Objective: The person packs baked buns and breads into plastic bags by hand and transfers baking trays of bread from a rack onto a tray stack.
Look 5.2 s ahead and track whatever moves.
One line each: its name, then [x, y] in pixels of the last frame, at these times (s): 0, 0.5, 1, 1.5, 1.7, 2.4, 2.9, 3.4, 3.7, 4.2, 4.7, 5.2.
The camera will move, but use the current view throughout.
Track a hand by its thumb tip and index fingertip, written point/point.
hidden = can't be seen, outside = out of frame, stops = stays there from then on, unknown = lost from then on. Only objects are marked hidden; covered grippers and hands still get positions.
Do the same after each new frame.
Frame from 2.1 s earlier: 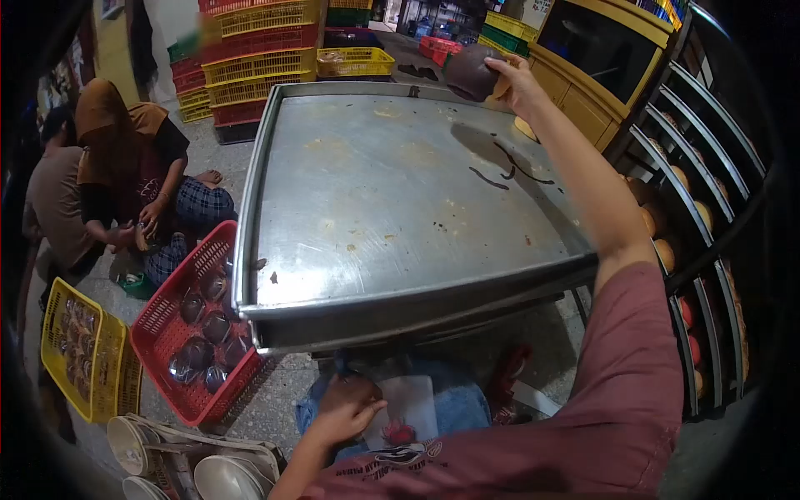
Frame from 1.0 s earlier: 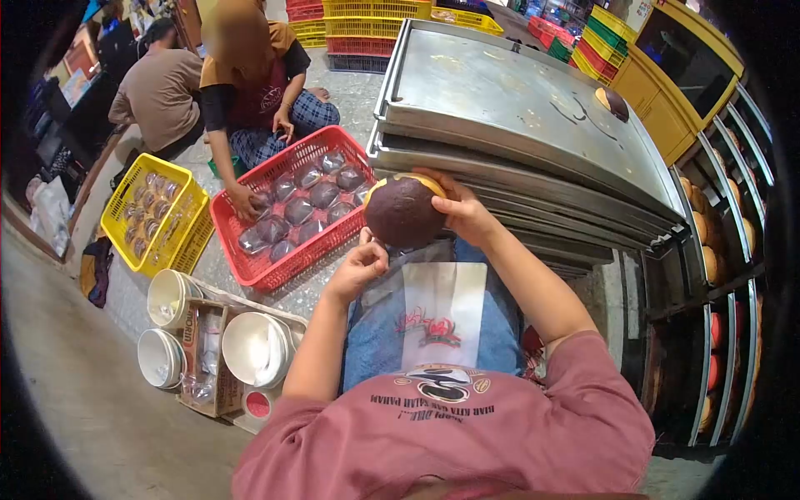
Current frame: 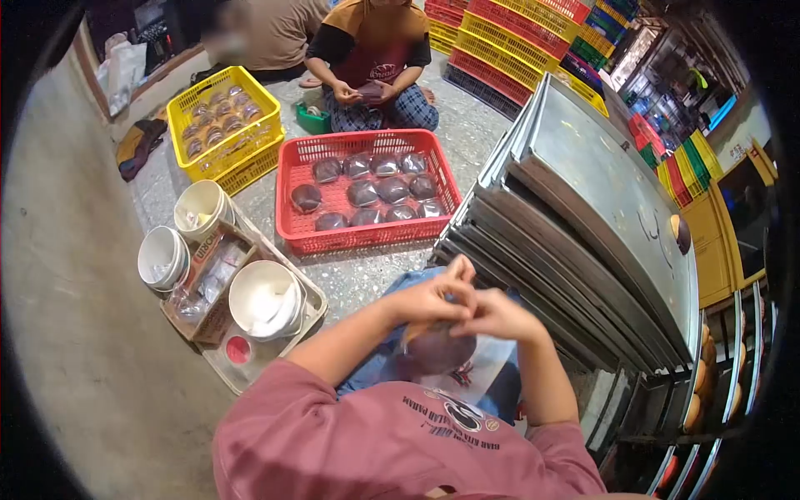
chocolate-glazed bun: [434, 346] [416, 358] [402, 252] [342, 180] [379, 191] stops
chocolate-glazed bun: [680, 232] [680, 232] [680, 232] [680, 232] [680, 232] [680, 232] [680, 232] [680, 232] [677, 225] [676, 227] [671, 229] [624, 234]
clear printed plastic bag: [431, 344] [419, 354] [405, 252] [345, 182] [379, 191] stops
clear printed plastic bag: hidden hidden hidden hidden hidden [481, 356] [507, 361] [508, 330] [497, 322] [506, 318] [501, 323] [492, 328]
left hand: [469, 325]/[464, 318] [474, 341]/[470, 330] [287, 232]/[290, 233] [264, 234]/[265, 234] [321, 245]/[322, 243] [489, 316]/[495, 317] [518, 345]/[505, 343] [500, 305]/[491, 303] [496, 301]/[494, 295] [505, 307]/[506, 298] [500, 309]/[500, 297] [493, 298]/[485, 292]
right hand: [455, 331]/[453, 317] [445, 369]/[426, 349] [446, 229]/[425, 224] [356, 168]/[347, 181] [404, 233]/[394, 223] [506, 336]/[513, 325] [518, 349]/[522, 343] [635, 370]/[632, 358] [684, 234]/[686, 217] [676, 235]/[675, 225] [689, 238]/[694, 229] [655, 213]/[648, 221]

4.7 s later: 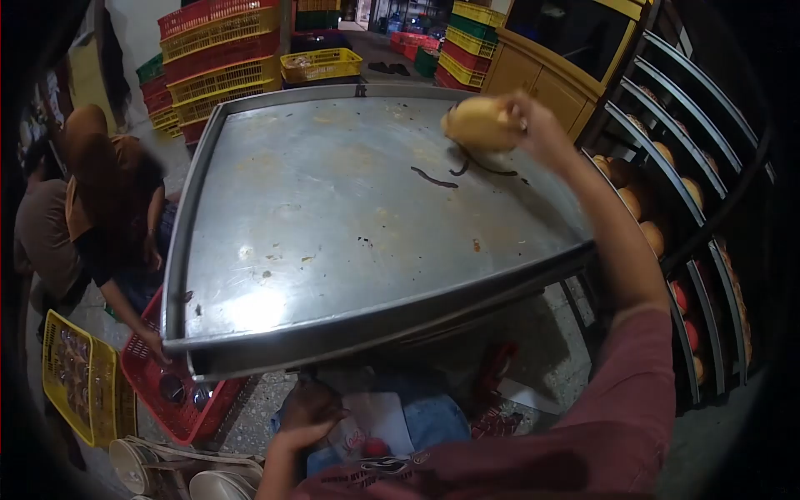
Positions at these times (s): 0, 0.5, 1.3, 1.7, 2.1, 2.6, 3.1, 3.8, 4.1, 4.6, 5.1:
chocolate-glazed bun: [482, 125] [429, 192] [433, 198] [274, 402] [248, 409] [273, 400] [254, 404] outside outside [227, 473] [219, 469]
clear printed plastic bag: [360, 427] [351, 456] [340, 480] [331, 493] [314, 492] outside outside outside outside [218, 491] [213, 476]
left hand: [346, 416]/[336, 407] [321, 430]/[313, 425] [314, 441]/[304, 437] [309, 445]/[304, 430] [286, 452]/[275, 422] [255, 474]/[254, 467] [278, 474]/[276, 467] outside/[276, 496] outside/[274, 487] [255, 486]/[242, 482] [247, 499]/[233, 499]
right hand: [511, 131]/[511, 116] [425, 168]/[432, 172] [446, 206]/[420, 171] outside/[228, 417] [262, 465]/[212, 390] [286, 444]/[254, 371] [277, 440]/[250, 367] outside/[285, 492] outside [232, 454]/[230, 440] [198, 439]/[210, 438]

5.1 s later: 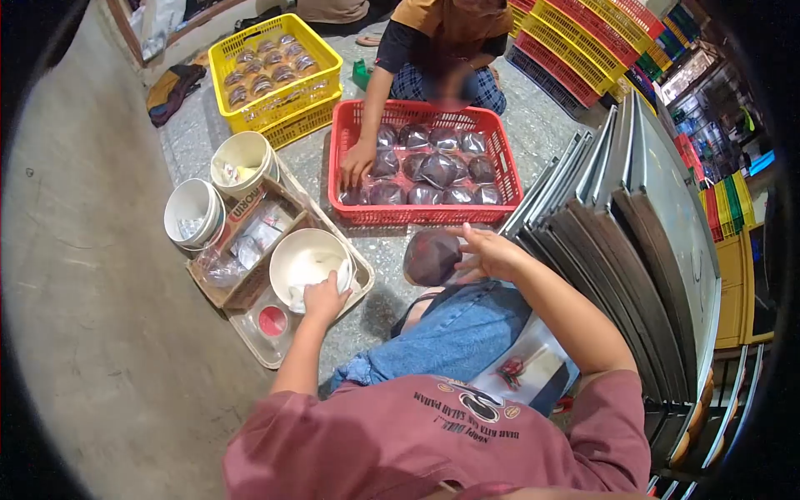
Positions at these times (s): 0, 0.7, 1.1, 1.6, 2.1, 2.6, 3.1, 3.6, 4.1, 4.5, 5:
chocolate-glazed bun: [432, 256] [400, 211] [377, 175] [350, 143] hidden hidden hidden hidden hidden hidden hidden
clear printed plastic bag: [435, 256] [402, 211] [378, 174] [350, 143] hidden hidden hidden hidden hidden hidden hidden
white wiping cloth: [318, 287] [317, 288] [316, 284] [318, 282] [343, 273] [332, 286] stops
left hand: [351, 292]/[333, 280] [350, 290]/[336, 275] [349, 291]/[336, 273] [351, 290]/[336, 273] [350, 289]/[333, 265] [501, 324]/[504, 297] [617, 251]/[644, 214] [636, 217]/[657, 209] [397, 424]/[389, 415] [394, 436]/[397, 420] [398, 430]/[402, 408]
right hand: [465, 224]/[448, 231] [423, 185]/[410, 198] [400, 148]/[391, 163] [400, 160]/[379, 181] [588, 316]/[583, 318] [560, 350]/[564, 340] [629, 379]/[635, 373] [626, 379]/[626, 376] [594, 361]/[593, 357] [594, 365]/[593, 361] [594, 366]/[592, 363]

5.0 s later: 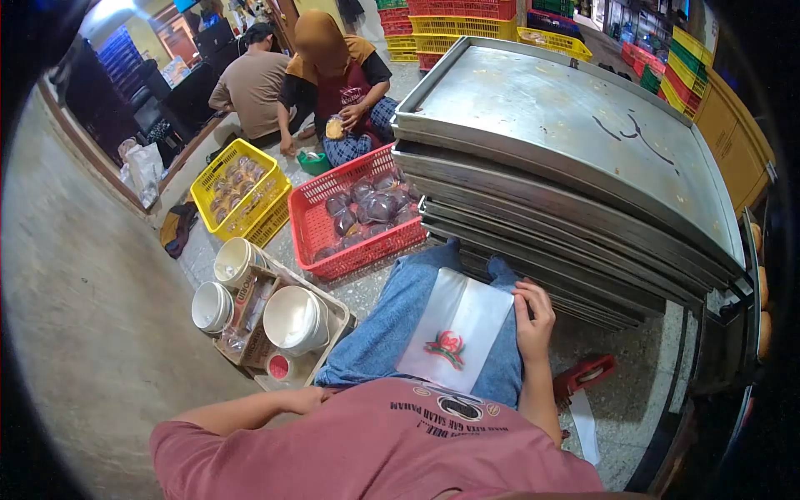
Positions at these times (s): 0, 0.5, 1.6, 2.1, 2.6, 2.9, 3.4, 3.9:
stack of printed plastic bags: [456, 331] [456, 331] [456, 331] [450, 333] [442, 344] [442, 342] [446, 336] [450, 342]
left hand: [338, 410]/[347, 394] [333, 409]/[338, 398] [355, 351]/[349, 349] [415, 336]/[410, 321] [412, 330]/[423, 319] [417, 335]/[425, 323] [387, 292]/[389, 289] [344, 269]/[341, 271]
right hand: [519, 296]/[517, 295] [518, 296]/[517, 294] [516, 289]/[517, 283] [448, 300]/[453, 286] [471, 338]/[471, 308] [456, 342]/[461, 337] [476, 345]/[484, 342] [536, 381]/[535, 383]

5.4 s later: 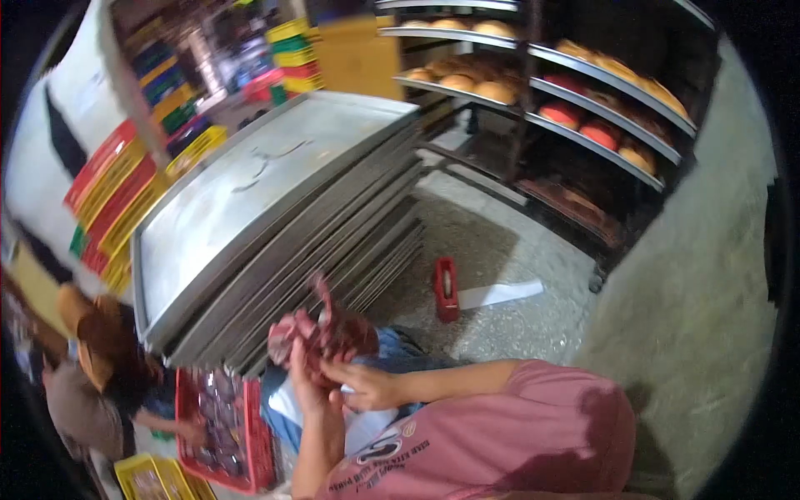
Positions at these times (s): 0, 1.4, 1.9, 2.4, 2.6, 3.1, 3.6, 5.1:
red checkered cloth: [320, 332] [478, 339] stops
baking tray of red buns and striped breads: [598, 137] [597, 138] [583, 159] [561, 200] [553, 201] [515, 210] [444, 217] [249, 178]
left hand: [294, 342]/[311, 321] [304, 334]/[325, 336] [452, 264]/[464, 268] [542, 266]/[522, 250] [528, 270]/[506, 251] [438, 278]/[421, 252] [228, 336]/[246, 315] [102, 318]/[109, 316]
right hand: [335, 404]/[314, 362] [627, 184]/[637, 165] [617, 229]/[628, 226] [637, 284]/[640, 279] [676, 260]/[671, 251] [652, 264]/[643, 254] [639, 283]/[626, 260] [369, 82]/[379, 81]

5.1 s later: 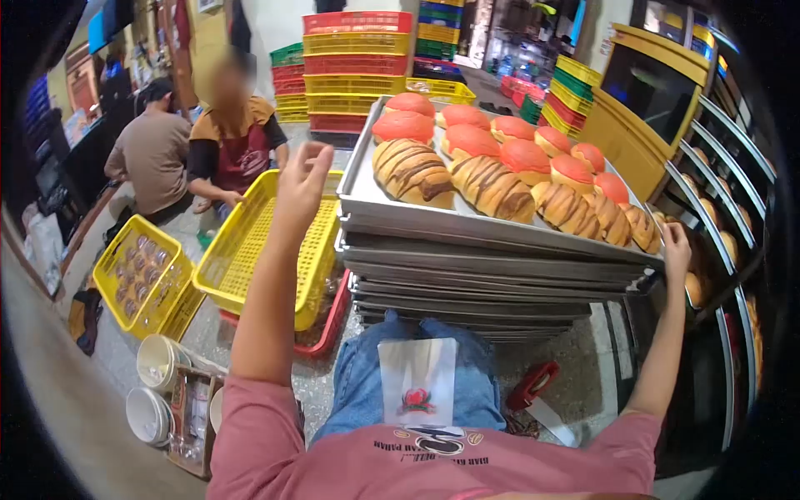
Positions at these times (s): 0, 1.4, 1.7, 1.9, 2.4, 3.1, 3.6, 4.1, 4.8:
red checkered cloth: [525, 426] [525, 426] [525, 426] [525, 426] [525, 426] [491, 355] [507, 405] [521, 404] [521, 404]
clear printed plastic bag: hidden hidden hidden hidden hidden hidden hidden [422, 389] [399, 375]
left hand: [330, 152]/[331, 155] [378, 144]/[374, 145] [375, 153]/[363, 151] [377, 151]/[362, 152] [282, 329]/[275, 327] [514, 363]/[523, 377] [399, 351]/[400, 327] [398, 355]/[400, 352] [390, 344]/[379, 343]
right hand: [666, 225]/[668, 227] [670, 231]/[671, 234] [663, 236]/[661, 236] [658, 239]/[657, 240] [490, 400]/[493, 401] [518, 375]/[535, 355] [513, 392]/[523, 388] [424, 362]/[430, 356] [562, 285]/[542, 270]

